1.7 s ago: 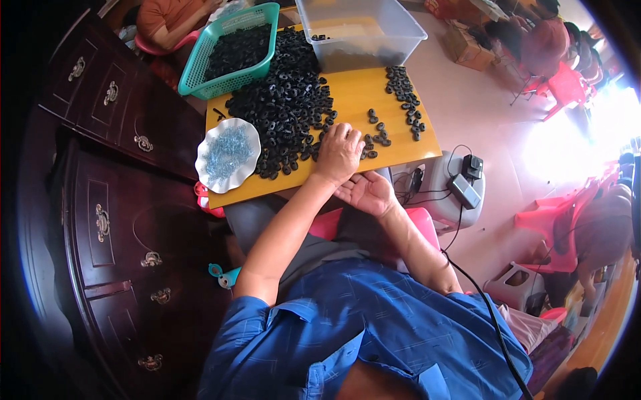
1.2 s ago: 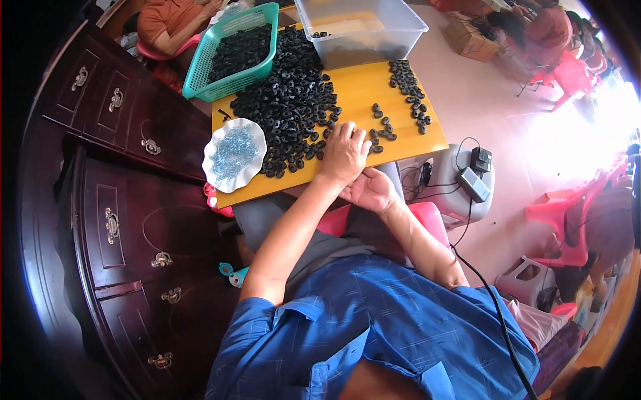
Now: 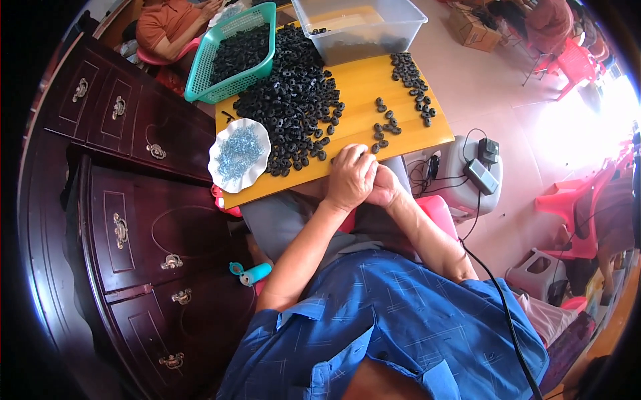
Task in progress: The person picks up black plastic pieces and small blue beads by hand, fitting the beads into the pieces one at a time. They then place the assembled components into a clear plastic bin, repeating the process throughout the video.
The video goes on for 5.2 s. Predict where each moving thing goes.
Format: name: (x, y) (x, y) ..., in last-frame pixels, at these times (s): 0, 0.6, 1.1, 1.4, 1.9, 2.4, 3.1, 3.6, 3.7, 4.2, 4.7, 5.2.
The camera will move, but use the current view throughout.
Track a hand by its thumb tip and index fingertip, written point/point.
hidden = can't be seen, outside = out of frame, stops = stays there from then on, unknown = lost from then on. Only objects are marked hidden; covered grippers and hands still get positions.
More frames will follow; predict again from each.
handful of black plastic pieces: (361, 156) hidden hidden hidden (277, 51) hidden hidden hidden hidden hidden hidden hidden
left hand: (374, 162)/(371, 157) (380, 184)/(379, 178) (387, 193)/(382, 185) (344, 144)/(328, 119) (253, 33)/(273, 32) (257, 14)/(286, 14) (357, 124)/(339, 90) (410, 136)/(392, 96) (412, 136)/(396, 102) (404, 149)/(402, 130) (401, 172)/(397, 158) (401, 193)/(396, 187)
right hand: (363, 158)/(349, 157) (367, 161)/(357, 162) (377, 171)/(361, 168) (344, 132)/(325, 135) (283, 27)/(272, 37) (279, 5)/(273, 28) (408, 53)/(378, 58) (428, 143)/(417, 148) (415, 157)/(408, 160) (400, 152)/(378, 147) (390, 153)/(378, 152) (389, 171)/(376, 169)

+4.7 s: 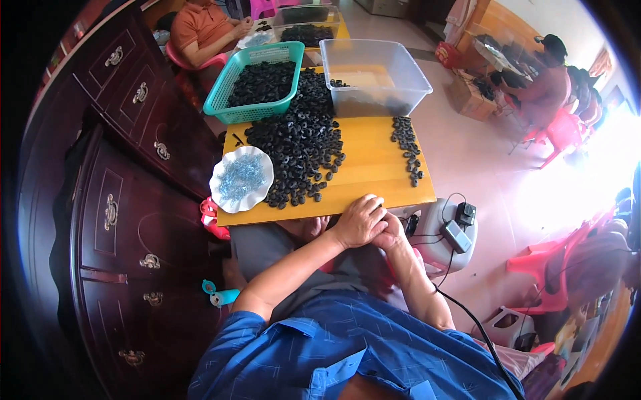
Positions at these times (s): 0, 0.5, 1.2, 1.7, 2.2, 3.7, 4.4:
handful of black plastic pieces: hidden hidden (304, 195) (296, 168) (293, 80) hidden hidden
left hand: (384, 224)/(383, 211) (381, 242)/(378, 236) (292, 181)/(306, 164) (282, 153)/(303, 141) (277, 66)/(295, 67) (369, 104)/(349, 103) (362, 104)/(359, 109)
right hand: (376, 207)/(366, 203) (373, 222)/(362, 218) (308, 183)/(302, 173) (294, 173)/(291, 149) (334, 148)/(327, 148) (342, 118)/(346, 115) (348, 116)/(344, 117)

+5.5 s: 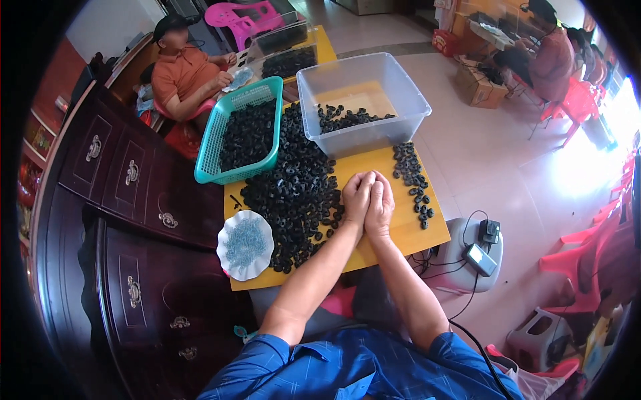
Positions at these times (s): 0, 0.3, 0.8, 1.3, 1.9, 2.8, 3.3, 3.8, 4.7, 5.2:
handful of black plastic pieces: (361, 174) (369, 186) (365, 201) (367, 197) (367, 197) (367, 197) (367, 197) (367, 197) (367, 197) hidden
handful of black plastic pieces: hidden hidden hidden hidden (331, 122) hidden hidden (330, 108) (337, 191) (370, 193)
left hand: (369, 173)/(373, 178) (364, 177)/(368, 177) (353, 179)/(361, 174) (350, 112)/(355, 109) (350, 111)/(334, 108) (353, 129)/(348, 133) (359, 133)/(358, 138) (345, 94)/(342, 102) (343, 170)/(346, 178) (376, 199)/(371, 192)
right hand: (378, 181)/(374, 172) (376, 183)/(374, 175) (399, 184)/(389, 175) (381, 173)/(380, 164) (335, 145)/(332, 147) (335, 123)/(319, 142) (339, 127)/(324, 145) (382, 135)/(360, 143) (341, 245)/(346, 219) (361, 242)/(370, 215)

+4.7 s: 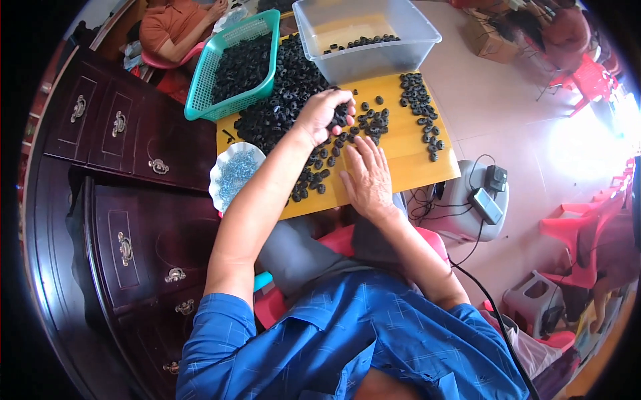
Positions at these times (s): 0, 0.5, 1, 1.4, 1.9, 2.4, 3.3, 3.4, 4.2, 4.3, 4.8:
handful of black plastic pieces: (340, 115) (376, 120) (360, 132) hidden hidden hidden hidden hidden hidden hidden hidden
left hand: (347, 93)/(350, 101) (382, 127)/(376, 120) (324, 120)/(324, 112) (296, 179)/(297, 172) (313, 194)/(312, 183) (335, 187)/(334, 171) (348, 106)/(348, 106) (349, 97)/(348, 97) (361, 133)/(358, 131) stops
right hand: (343, 175)/(349, 146) (364, 173)/(375, 143) (368, 159)/(379, 133) (354, 135)/(354, 116) (379, 151)/(387, 125) (382, 152)/(396, 128) (407, 145)/(414, 128) (417, 142)/(422, 129) (439, 134)/(440, 128) stops

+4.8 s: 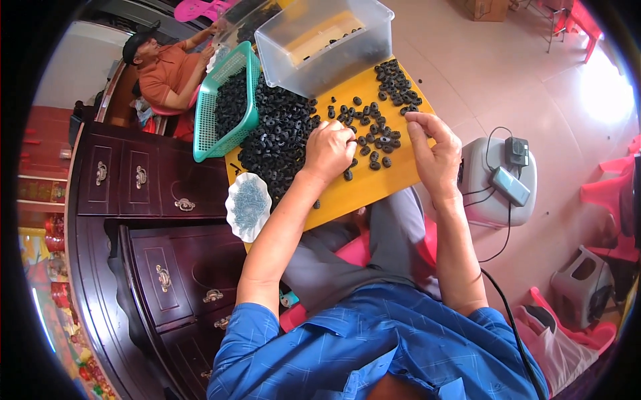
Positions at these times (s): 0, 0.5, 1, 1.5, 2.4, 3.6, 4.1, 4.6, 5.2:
left hand: (351, 141)/(350, 140) (331, 102)/(329, 101) (326, 144)/(325, 135) (326, 144)/(328, 137) (304, 175)/(303, 161) (379, 180)/(352, 138) (301, 186)/(286, 158) (351, 190)/(328, 157) (379, 170)/(360, 134)
right hand: (412, 124)/(412, 117) (411, 127)/(410, 121) (405, 128)/(404, 122) (402, 130)/(402, 124) (409, 129)/(405, 121) (406, 134)/(400, 121) (414, 127)/(408, 114) (403, 135)/(394, 121) (378, 152)/(372, 129)

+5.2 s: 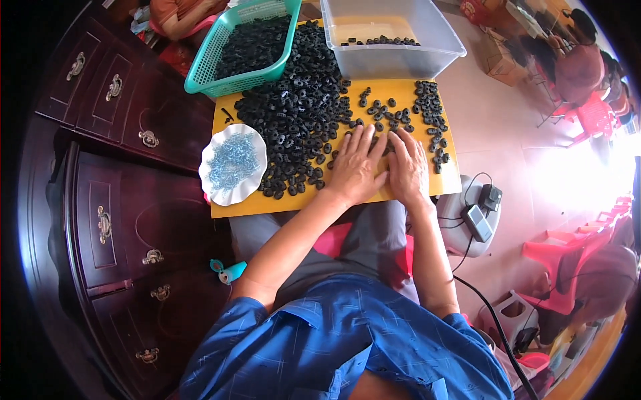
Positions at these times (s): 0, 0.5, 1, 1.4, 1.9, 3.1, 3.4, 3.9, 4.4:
handful of black plastic pieces: (385, 150) (389, 159) (395, 155) (402, 169) (406, 175) hidden hidden (310, 24) (312, 23)
left hand: (384, 172)/(382, 132) (393, 169)/(393, 131) (402, 167)/(408, 139) (400, 178)/(405, 150) (415, 187)/(425, 156) (388, 151)/(386, 146) (349, 79)/(344, 81) (320, 25)/(315, 33) (311, 19)/(312, 28)
right hand: (392, 155)/(395, 132) (393, 150)/(405, 127) (399, 151)/(410, 131) (420, 186)/(417, 176) (422, 186)/(402, 178) (409, 188)/(390, 180) (416, 190)/(397, 182) (412, 196)/(395, 188) (411, 198)/(393, 192)

